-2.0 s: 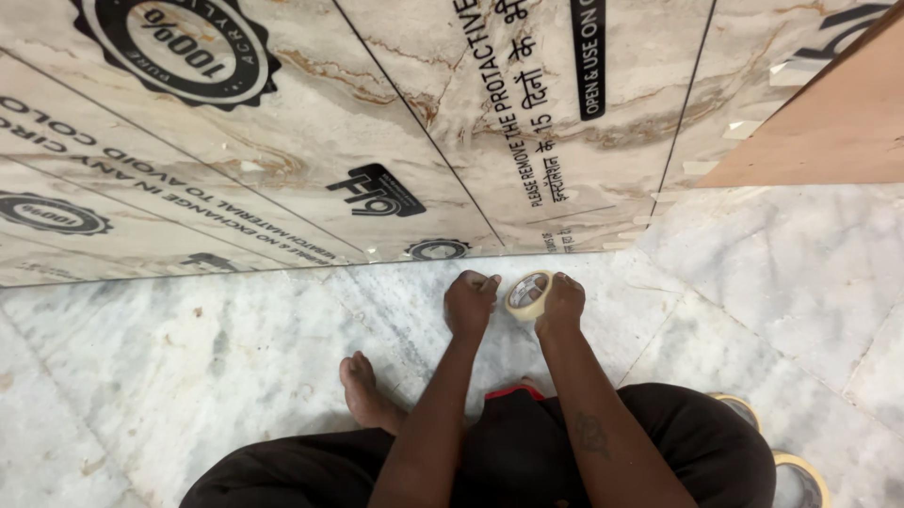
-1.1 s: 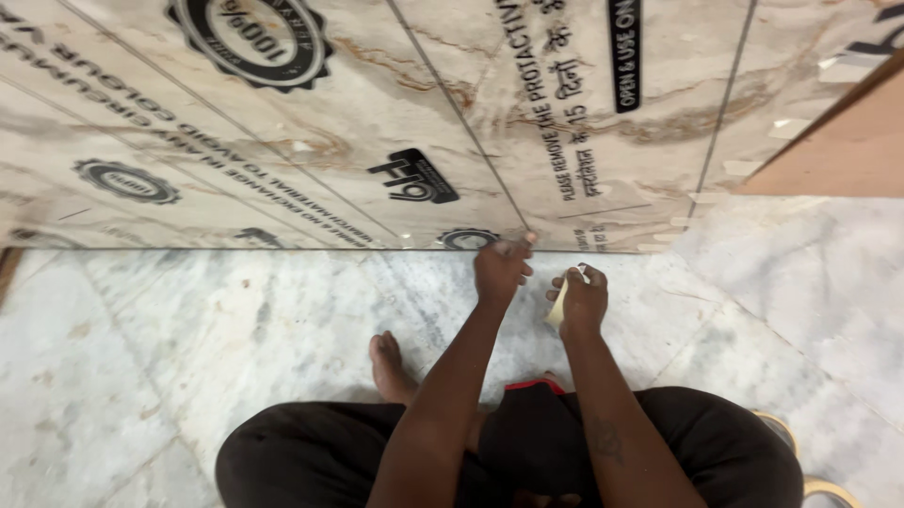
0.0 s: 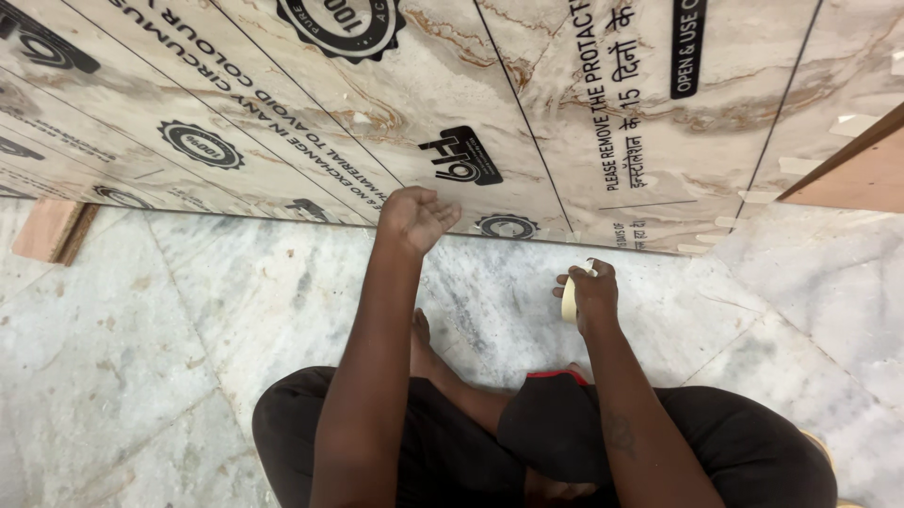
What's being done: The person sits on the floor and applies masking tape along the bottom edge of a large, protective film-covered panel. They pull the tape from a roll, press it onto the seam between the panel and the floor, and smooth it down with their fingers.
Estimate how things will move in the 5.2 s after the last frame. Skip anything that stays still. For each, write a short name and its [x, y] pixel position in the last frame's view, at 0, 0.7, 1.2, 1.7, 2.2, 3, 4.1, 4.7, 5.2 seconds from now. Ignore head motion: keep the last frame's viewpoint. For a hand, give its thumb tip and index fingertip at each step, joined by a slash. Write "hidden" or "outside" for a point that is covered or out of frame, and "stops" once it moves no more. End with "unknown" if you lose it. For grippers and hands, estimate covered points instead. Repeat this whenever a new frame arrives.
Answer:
thin cream masking tape roll: [571, 298] [570, 300] [576, 291] [587, 301] [598, 298] [597, 295] [612, 312] [611, 301] [609, 294]
left hand: [430, 197]/[439, 197] [481, 241]/[483, 240] [553, 266]/[545, 253] [579, 264]/[577, 259] [598, 261]/[606, 248] [600, 261]/[580, 275] [624, 246]/[576, 241] [619, 252]/[579, 253] [589, 262]/[592, 258]
right hand: [574, 270]/[589, 260] [572, 272]/[587, 264] [570, 280]/[585, 254] [586, 275]/[610, 265] [606, 262]/[596, 273] [606, 259]/[602, 265] [615, 271]/[609, 277] [611, 261]/[605, 277] [612, 256]/[610, 271]

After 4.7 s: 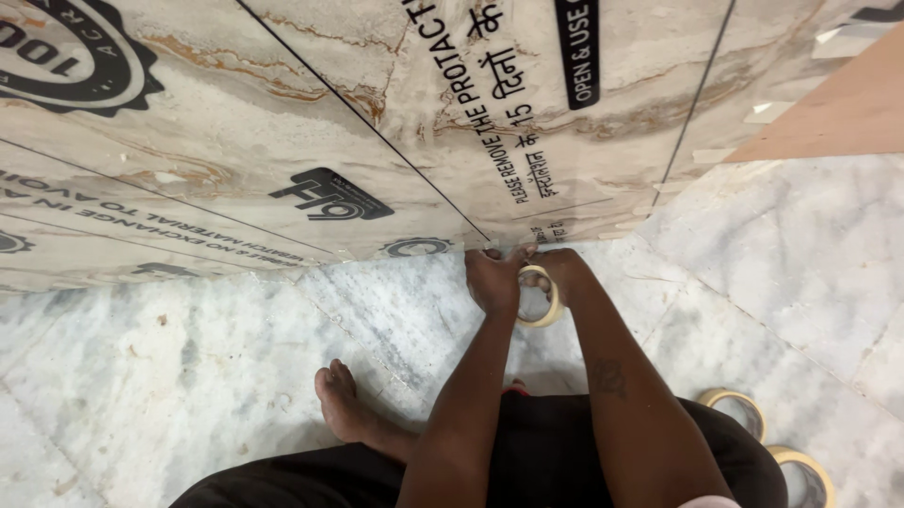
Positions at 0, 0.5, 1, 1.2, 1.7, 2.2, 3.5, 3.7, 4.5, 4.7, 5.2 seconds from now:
thin cream masking tape roll: [535, 296] [533, 287] [528, 288] [530, 288] [529, 282] [539, 290] [570, 336] [574, 318] [563, 300] [557, 298] [564, 309]
left hand: [534, 247]/[494, 254] [507, 259]/[509, 254] [509, 252]/[509, 251] [511, 250]/[510, 253] [520, 253]/[511, 252] [513, 250]/[507, 257] [570, 272]/[563, 266] [567, 269]/[564, 265] [556, 263]/[534, 271] [558, 258]/[539, 279] [559, 247]/[532, 244]
right hand: [528, 254]/[526, 271] [529, 246]/[530, 262] [529, 254]/[526, 263] [534, 253]/[526, 259] [527, 252]/[527, 257] [557, 266]/[548, 266] [569, 296]/[562, 293] [568, 274]/[560, 290] [560, 256]/[551, 266] [558, 256]/[549, 264] [564, 267]/[557, 283]

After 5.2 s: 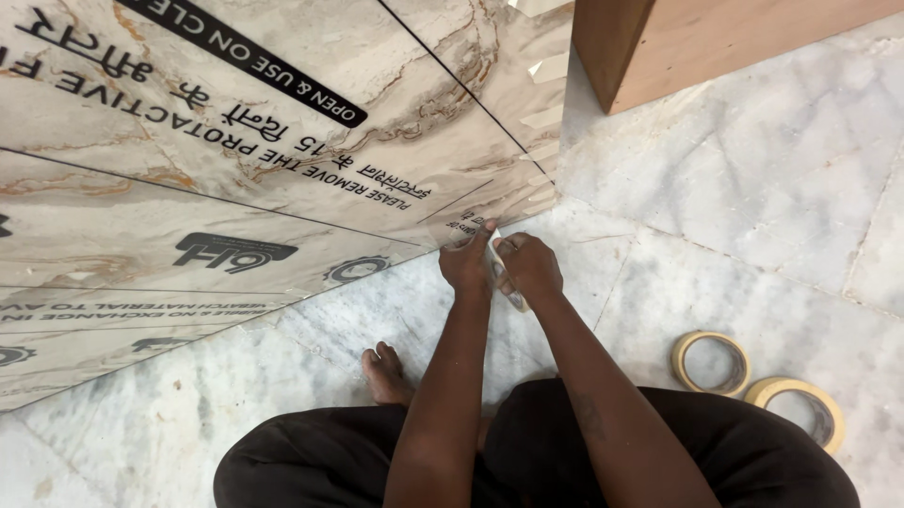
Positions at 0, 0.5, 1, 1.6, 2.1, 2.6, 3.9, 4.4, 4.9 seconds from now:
thin cream masking tape roll: [510, 281] [512, 286] [513, 279] [507, 269] [509, 269] [515, 269] [530, 268] [529, 271] [536, 289]
left hand: [492, 222]/[472, 225] [493, 229]/[470, 239] [490, 234]/[470, 239] [480, 239]/[489, 242] [478, 234]/[491, 233] [482, 237]/[484, 235] [497, 232]/[492, 248] [506, 241]/[505, 249] [514, 237]/[510, 234]
right hand: [497, 241]/[499, 257] [495, 236]/[501, 261] [498, 238]/[496, 251] [495, 236]/[496, 244] [505, 236]/[500, 244] [506, 231]/[502, 235] [551, 234]/[541, 234] [530, 244]/[524, 233] [523, 250]/[521, 262]

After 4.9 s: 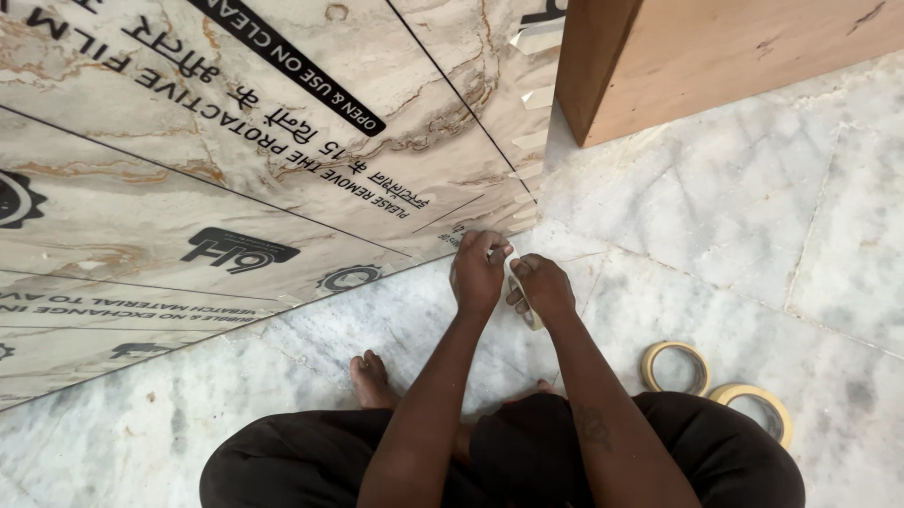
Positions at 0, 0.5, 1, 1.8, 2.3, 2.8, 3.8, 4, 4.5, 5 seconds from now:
thin cream masking tape roll: [525, 298] [521, 280] [522, 282] [532, 305] [534, 298] [528, 291] [519, 279] [522, 282] [525, 284] [546, 290]
left hand: [505, 249]/[502, 246] [501, 244]/[499, 243] [508, 251]/[489, 269] [514, 234]/[482, 245] [514, 236]/[482, 249] [516, 245]/[483, 253] [503, 245]/[508, 248] [505, 247]/[508, 250] [506, 249]/[507, 250] [516, 253]/[515, 244]
right hand: [514, 261]/[511, 273] [513, 243]/[505, 255] [511, 240]/[507, 249] [518, 265]/[518, 284] [516, 260]/[515, 277] [515, 253]/[515, 269] [514, 247]/[514, 255] [515, 247]/[516, 255] [522, 247]/[519, 256] [531, 255]/[534, 267]

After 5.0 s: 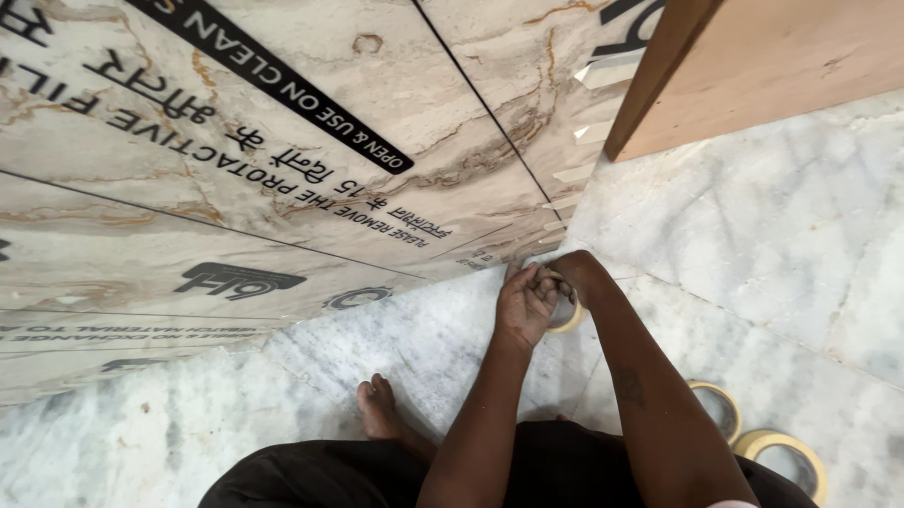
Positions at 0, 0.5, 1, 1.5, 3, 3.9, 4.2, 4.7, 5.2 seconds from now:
thin cream masking tape roll: [559, 303] [580, 315] [567, 296] [563, 305] [555, 290] [562, 298] [561, 297] [564, 290] [567, 282]
left hand: [532, 266]/[530, 256] [521, 260]/[518, 263] [536, 275]/[531, 275] [547, 259]/[541, 257] [544, 242]/[524, 258] [555, 247]/[519, 263] [547, 248]/[515, 261] [540, 251]/[542, 259] [533, 253]/[538, 252]
right hand: [545, 266]/[548, 279] [579, 275]/[573, 287] [560, 274]/[556, 256] [551, 266]/[551, 270] [554, 251]/[548, 250] [546, 251]/[547, 274] [541, 248]/[543, 270] [544, 247]/[547, 263] [554, 245]/[549, 251]

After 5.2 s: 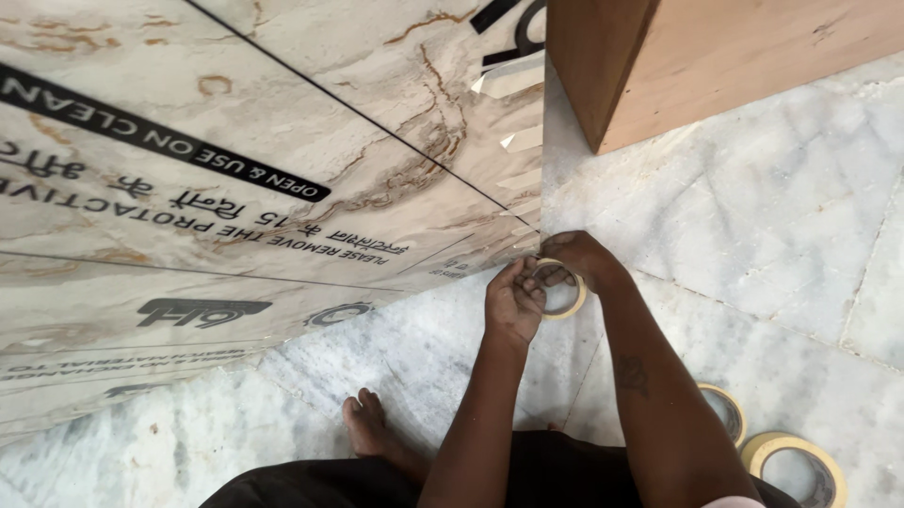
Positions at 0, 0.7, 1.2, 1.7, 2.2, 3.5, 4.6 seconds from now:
thin cream masking tape roll: [558, 288] [548, 285] [555, 288] [613, 229] [621, 246] [613, 373] [630, 361]
left hand: [519, 260]/[524, 258] [521, 260]/[527, 255] [523, 259]/[531, 255] [525, 259]/[530, 257] [531, 262]/[521, 265] [582, 359]/[557, 285] unknown
right hand: [544, 250]/[539, 256] [539, 244]/[534, 247] [543, 241]/[537, 248] [637, 181]/[631, 183] [647, 188]/[636, 190] [590, 366]/[596, 286] [603, 366]/[630, 284]

